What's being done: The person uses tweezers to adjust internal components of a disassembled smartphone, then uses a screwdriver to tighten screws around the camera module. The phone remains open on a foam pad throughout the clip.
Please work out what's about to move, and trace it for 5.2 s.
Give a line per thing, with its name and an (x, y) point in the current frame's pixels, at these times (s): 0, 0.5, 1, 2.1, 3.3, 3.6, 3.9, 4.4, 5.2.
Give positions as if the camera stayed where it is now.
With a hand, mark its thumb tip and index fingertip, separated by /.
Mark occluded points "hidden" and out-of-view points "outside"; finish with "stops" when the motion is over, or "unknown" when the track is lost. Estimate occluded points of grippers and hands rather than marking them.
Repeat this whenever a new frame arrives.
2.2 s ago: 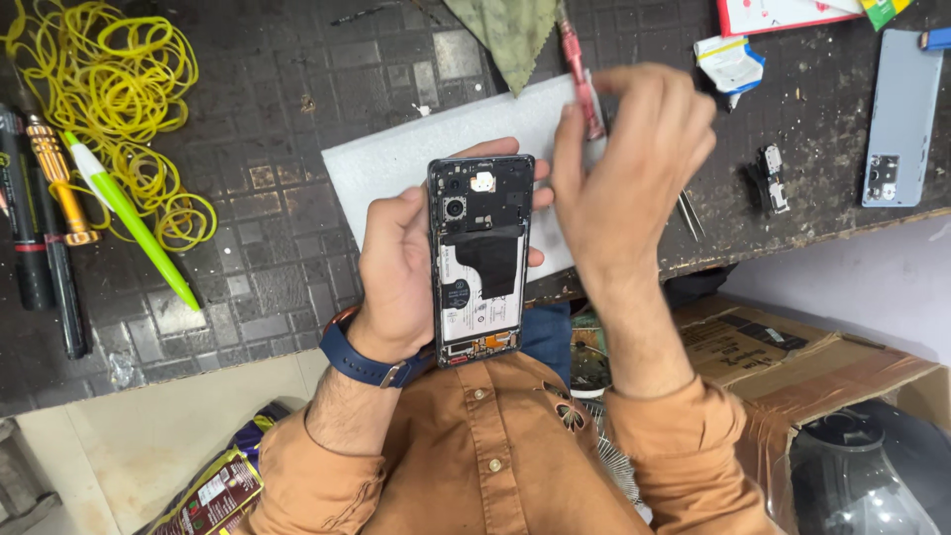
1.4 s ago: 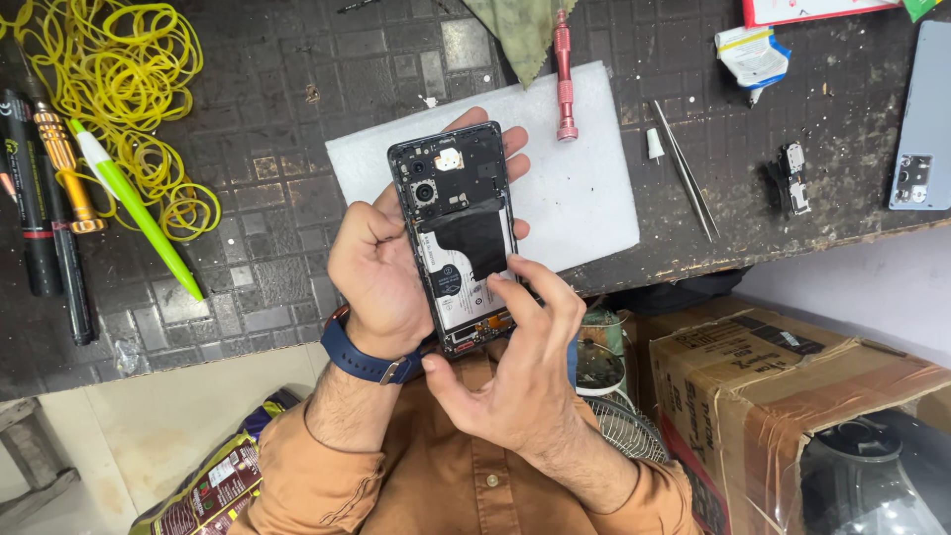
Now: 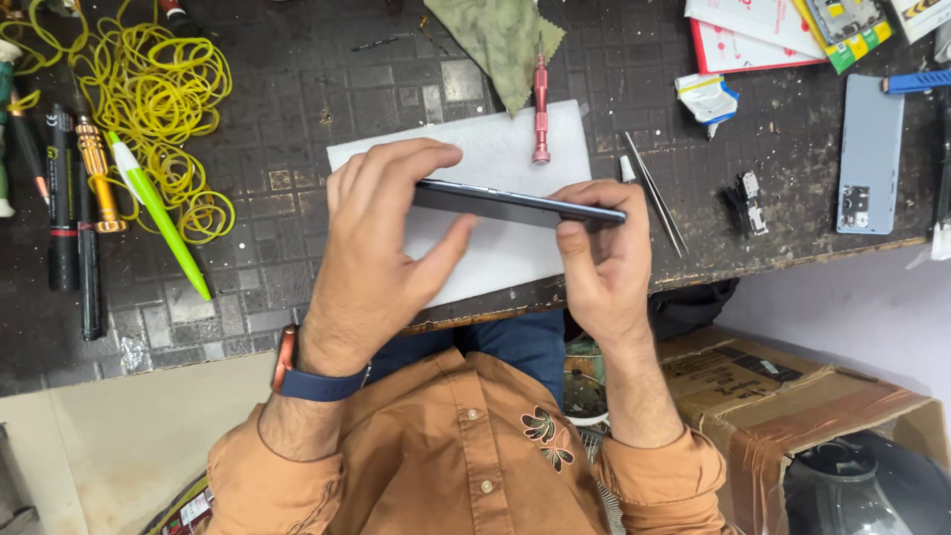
disassembled smartphone: (513, 205) (495, 201) (483, 198) (489, 197) (480, 199) (481, 196) (483, 190) stops
left hand: (467, 223)/(448, 154) (453, 210)/(436, 167) (455, 210)/(448, 177) (459, 199)/(436, 147) (457, 198)/(425, 150) (456, 195)/(423, 149) (459, 190)/(425, 147) stops
right hand: (561, 222)/(582, 197) (530, 220)/(514, 202) (511, 212)/(502, 198) (506, 206)/(506, 184) (522, 234)/(506, 181) (525, 233)/(507, 178) (520, 228)/(509, 174) (519, 222)/(508, 174) (534, 230)/(509, 169)

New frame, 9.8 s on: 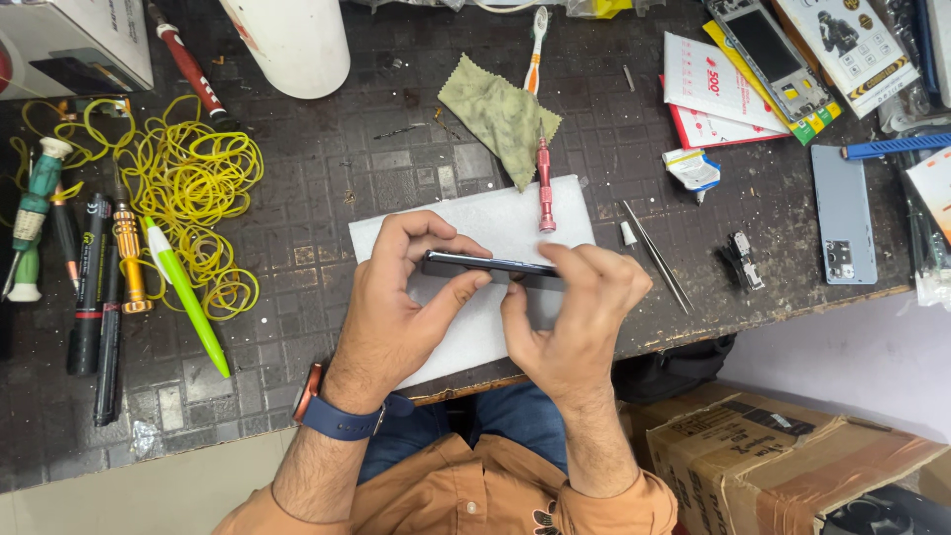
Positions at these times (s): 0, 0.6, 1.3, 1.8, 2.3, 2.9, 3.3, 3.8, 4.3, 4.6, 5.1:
disassembled smartphone: (513, 270) (527, 290) (526, 301) (526, 304) (523, 300) stops
left hand: (483, 279)/(446, 234) (419, 308)/(404, 222) (469, 322)/(469, 251) (466, 323)/(463, 255) (454, 321)/(453, 236) (452, 354)/(469, 252) (446, 350)/(467, 248) (442, 349)/(464, 248) (439, 347)/(459, 238) (434, 348)/(458, 239) (462, 348)/(457, 237)
right hand: (522, 286)/(543, 252) (538, 299)/(543, 322) (522, 322)/(523, 342) (518, 329)/(516, 348) (525, 321)/(521, 340) (535, 314)/(536, 329) (532, 318)/(530, 336) (530, 319)/(527, 337) (531, 308)/(533, 328) stops

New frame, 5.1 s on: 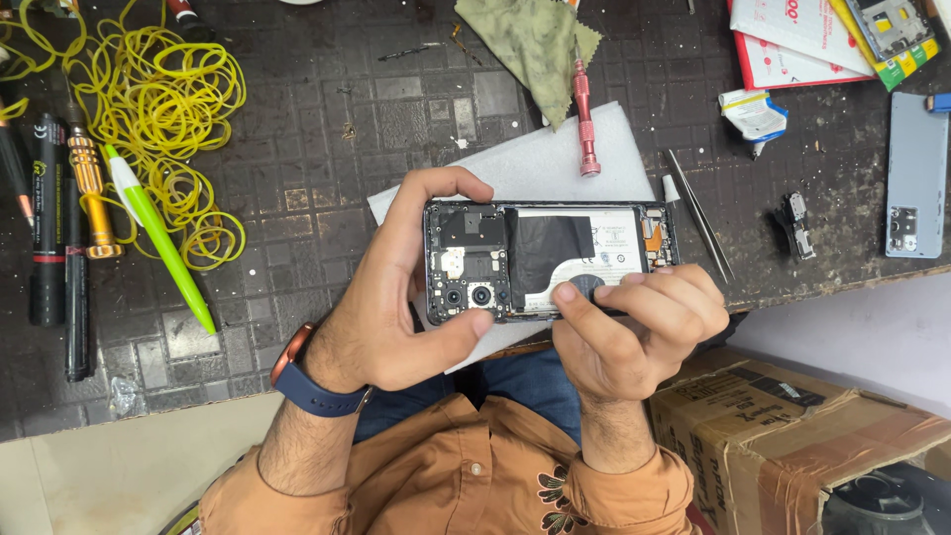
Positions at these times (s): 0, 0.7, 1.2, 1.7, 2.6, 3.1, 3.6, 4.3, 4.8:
disassembled smartphone: (550, 262) (547, 259) (543, 256) (555, 251) (523, 279) (519, 265) (517, 268) (510, 254) (507, 246)
left hand: (478, 323)/(479, 187) (487, 312)/(478, 186) (487, 309)/(474, 185) (527, 326)/(468, 189) (520, 302)/(515, 266) (518, 283)/(506, 254) (513, 284)/(477, 258) (509, 272)/(469, 248) (503, 265)/(464, 239)
right hand: (561, 275)/(554, 296) (550, 284)/(548, 308) (528, 295)/(529, 313) (559, 269)/(562, 288) (517, 272)/(540, 271) (520, 258)/(534, 253) (520, 260)/(532, 259) (525, 249)/(524, 249) (526, 241)/(520, 239)

